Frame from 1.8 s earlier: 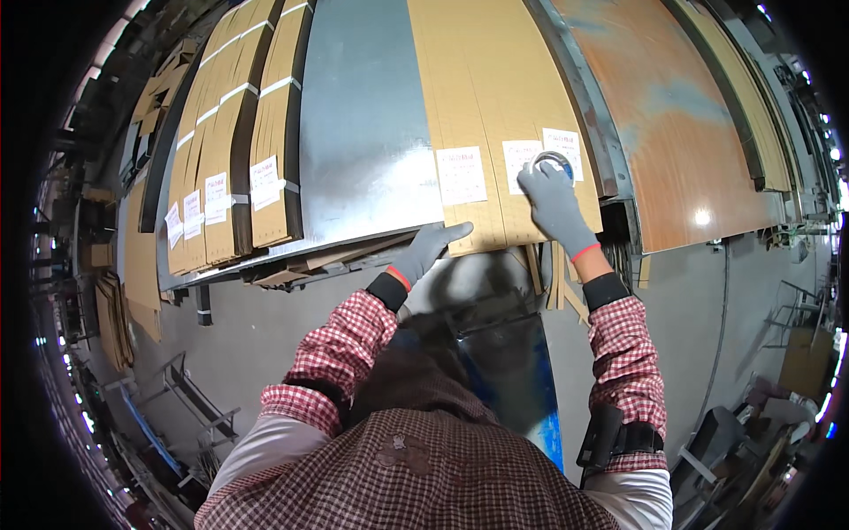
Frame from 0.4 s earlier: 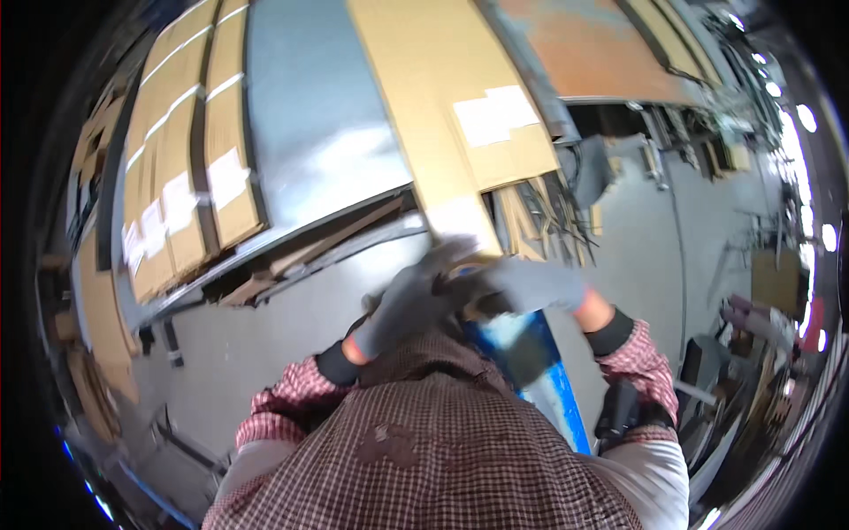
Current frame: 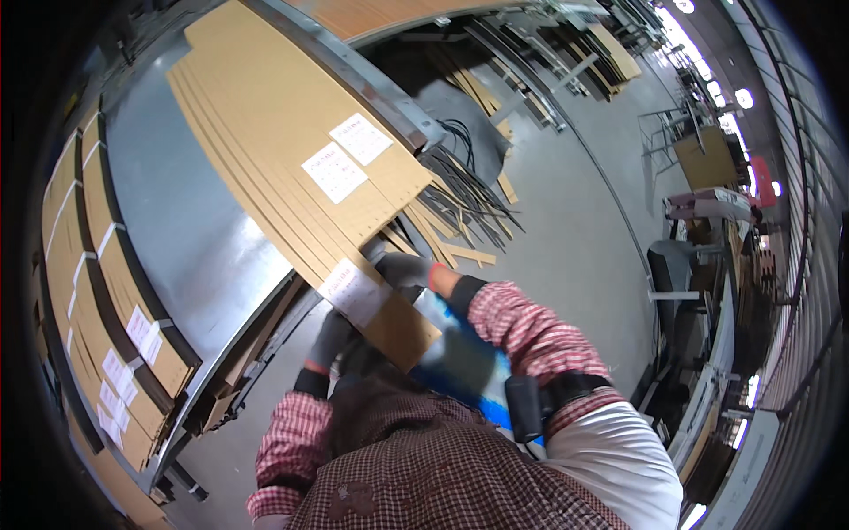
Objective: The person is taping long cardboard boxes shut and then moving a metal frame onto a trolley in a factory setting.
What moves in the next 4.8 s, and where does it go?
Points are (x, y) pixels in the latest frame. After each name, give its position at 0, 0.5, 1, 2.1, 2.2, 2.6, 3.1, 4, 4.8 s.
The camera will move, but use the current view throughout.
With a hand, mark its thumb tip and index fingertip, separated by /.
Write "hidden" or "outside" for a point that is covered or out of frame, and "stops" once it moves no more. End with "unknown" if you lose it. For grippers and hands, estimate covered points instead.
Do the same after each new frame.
white tape roll with blue cutter: (387, 322) (385, 305) (384, 292) (393, 347) (395, 329) (409, 314) (424, 298) (414, 275) (410, 282)
long bundle of flat cardboard with label: (272, 212) (270, 204) (284, 227) (289, 309) (292, 309) (292, 309) (306, 300) (348, 278) (393, 300)
left hand: (349, 324)/(350, 304) (341, 320)/(349, 310) (399, 294)/(392, 278) (386, 359)/(366, 318) (366, 355)/(355, 324) (390, 334)/(389, 324) (401, 322)/(399, 310) (385, 318)/(368, 308) (381, 341)/(376, 321)
right hand: (388, 276)/(386, 275) (370, 319)/(376, 277) (390, 298)/(383, 284) (400, 351)/(383, 356) (402, 318)/(390, 320) (399, 285)/(393, 280) (398, 331)/(389, 294) (411, 281)/(414, 274) (398, 280)/(398, 269)

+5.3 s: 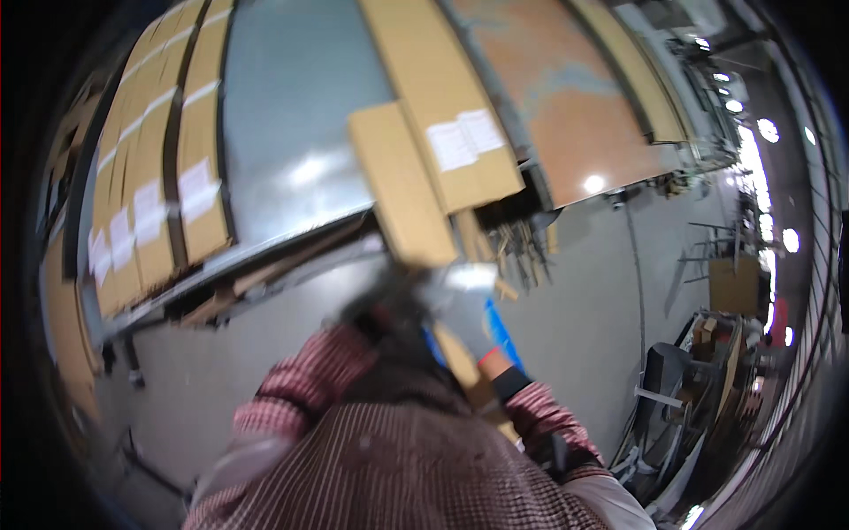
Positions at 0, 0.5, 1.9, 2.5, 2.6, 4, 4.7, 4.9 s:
white tape roll with blue cutter: (468, 277) (486, 264) hidden (413, 302) (411, 303) (496, 387) (502, 322) (503, 303)
long bundle of flat cardboard with label: (438, 278) (455, 296) (495, 382) (493, 391) (493, 391) (392, 225) (198, 77) (209, 67)
left hand: (450, 289)/(450, 280) (470, 295)/(474, 270) (438, 303)/(441, 303) (419, 309)/(421, 305) (417, 312)/(421, 306) (276, 89)/(331, 82) (188, 336)/(197, 324) (231, 329)/(240, 319)
right hand: (448, 296)/(459, 275) (492, 267)/(492, 265) (464, 288)/(462, 285) (445, 311)/(473, 264) (446, 311)/(475, 265) (493, 408)/(483, 371) (219, 144)/(230, 147) (221, 141)/(241, 133)

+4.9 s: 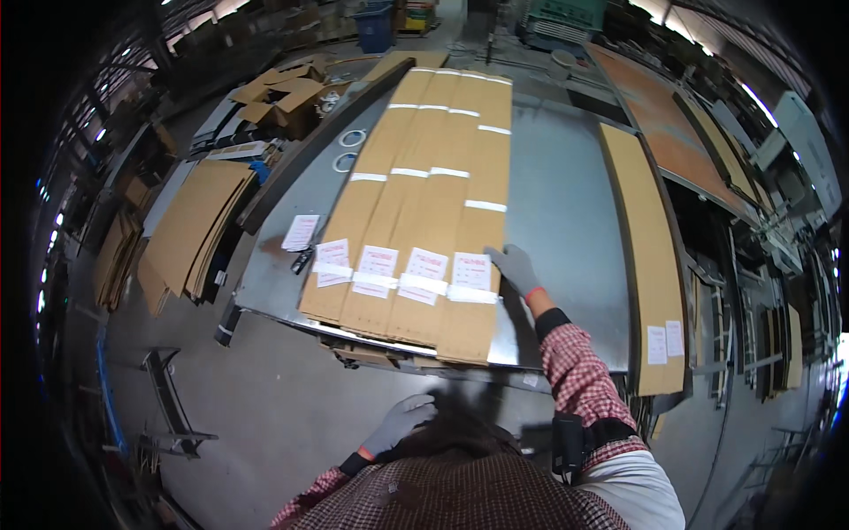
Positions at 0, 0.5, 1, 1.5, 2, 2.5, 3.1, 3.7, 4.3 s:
white tape roll with blue cutter: (633, 459) (647, 425) (677, 402) (678, 347) (685, 369) (655, 442) (652, 438) (650, 434) (662, 440)
long bundle of flat cardboard with label: (642, 232) (642, 232) (626, 273) (624, 280) (630, 329) (645, 345) (621, 319) (636, 326) (643, 352)
left hand: (428, 408)/(434, 402) (600, 394)/(597, 398) (634, 372)/(626, 370) (633, 370)/(629, 368) (619, 448)/(615, 442) (636, 460)/(643, 428) (589, 439)/(599, 429) (632, 440)/(637, 435) (642, 448)/(641, 432)
right hand: (486, 251)/(498, 251) (640, 422)/(640, 422) (665, 405)/(666, 399) (665, 360)/(664, 355) (669, 385)/(668, 378) (651, 465)/(641, 452) (618, 430)/(616, 429) (627, 447)/(639, 435) (661, 439)/(659, 436)

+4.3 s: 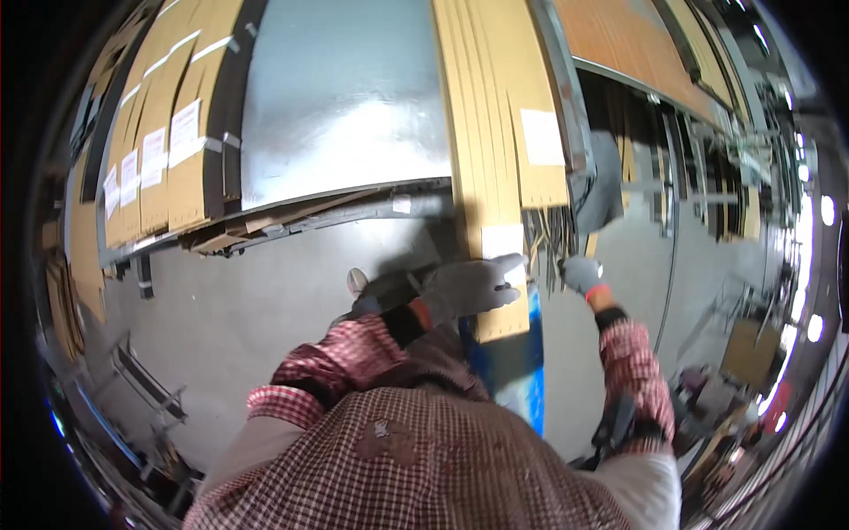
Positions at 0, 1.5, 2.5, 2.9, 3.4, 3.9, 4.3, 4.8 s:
white tape roll with blue cutter: (565, 270) (534, 296) (536, 296) (506, 324) (525, 301) (539, 283) (536, 265) (541, 292)
long bundle of flat cardboard with label: (483, 139) (488, 201) (495, 257) (500, 322) (503, 306) (503, 306) (503, 301) (509, 368)
left hand: (507, 284)/(505, 258) (515, 297)/(524, 287) (478, 311)/(472, 289) (469, 329)/(466, 283) (480, 284)/(484, 282) (523, 291)/(525, 283) (522, 295)/(525, 269) (491, 318)/(474, 271)
right hand: (562, 269)/(562, 263) (480, 301)/(504, 267) (535, 299)/(534, 294) (512, 333)/(493, 313) (538, 246)/(551, 232) (512, 291)/(530, 261) (541, 268)/(544, 267) (544, 293)/(539, 288)

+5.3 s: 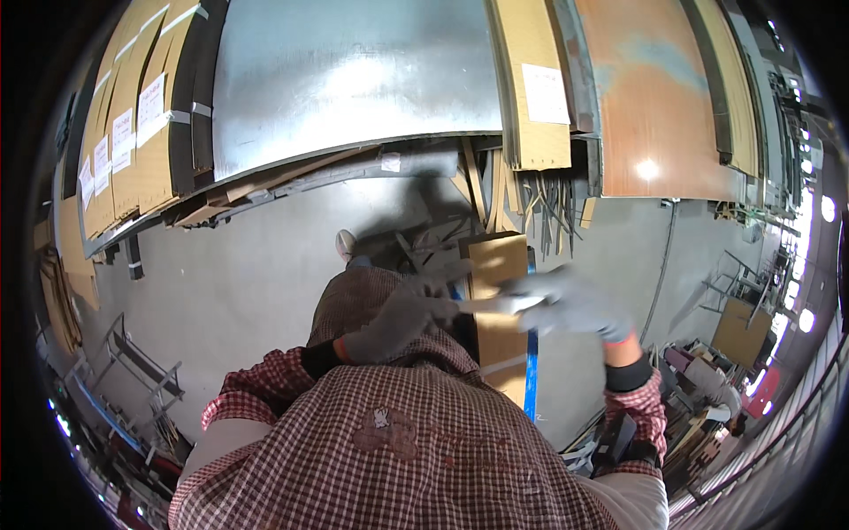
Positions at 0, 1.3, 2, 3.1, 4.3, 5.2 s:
white tape roll with blue cutter: (517, 303) (528, 261) (546, 269) (292, 66) hidden hidden
long bundle of flat cardboard with label: (503, 351) (510, 357) (506, 353) outside stops
long bundle of flat cardboard with label: (533, 46) (533, 46) (533, 46) (533, 46) (527, 60) (516, 111)
left hand: (451, 313)/(462, 274) (527, 272)/(524, 260) (486, 240)/(466, 204) (304, 231)/(311, 224) (497, 280)/(494, 260) (498, 229)/(501, 223)
right hand: (526, 320)/(506, 299) (551, 278)/(553, 257) (535, 285)/(533, 269) (282, 89)/(279, 72) (540, 250)/(534, 233) (525, 218)/(520, 210)

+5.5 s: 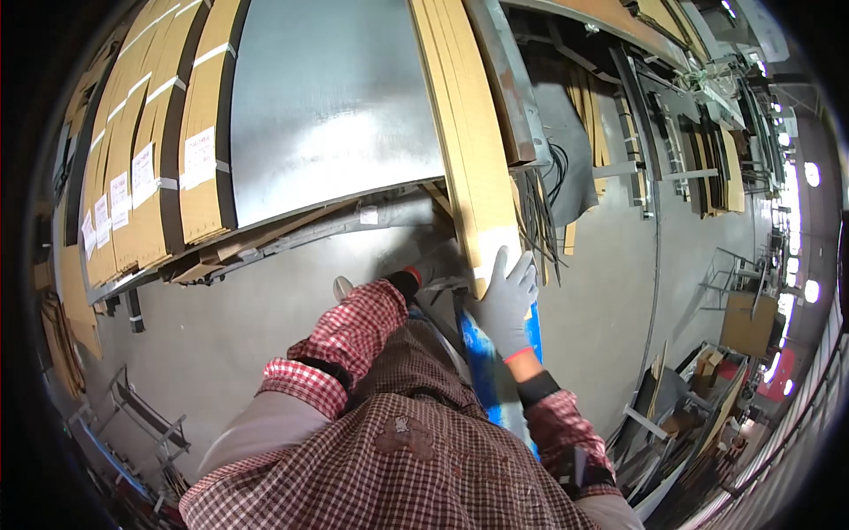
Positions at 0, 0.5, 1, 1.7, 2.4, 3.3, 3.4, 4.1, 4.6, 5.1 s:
white tape roll with blue cutter: hidden (538, 271) (551, 255) (495, 309) hidden (534, 263) (530, 262) (488, 289) (531, 267) (416, 269)
long bundle of flat cardboard with label: (470, 139) (475, 134) (472, 138) (488, 189) (483, 214) (486, 198) (484, 197) (501, 269) (494, 280) (495, 269)
left hand: (468, 268)/(473, 262) (517, 268)/(510, 262) (517, 276)/(518, 257) (488, 320)/(489, 277) (451, 292)/(457, 290) (518, 284)/(516, 272) (518, 284)/(516, 271) (482, 315)/(479, 269) (452, 290)/(456, 255) (442, 276)/(454, 263)
right hand: (482, 288)/(513, 243) (542, 278)/(543, 259) (539, 249)/(538, 247) (496, 327)/(470, 308) (505, 257)/(500, 251) (531, 266)/(533, 263) (532, 265)/(535, 263) (503, 314)/(475, 295) (524, 271)/(519, 265) (472, 291)/(511, 251)

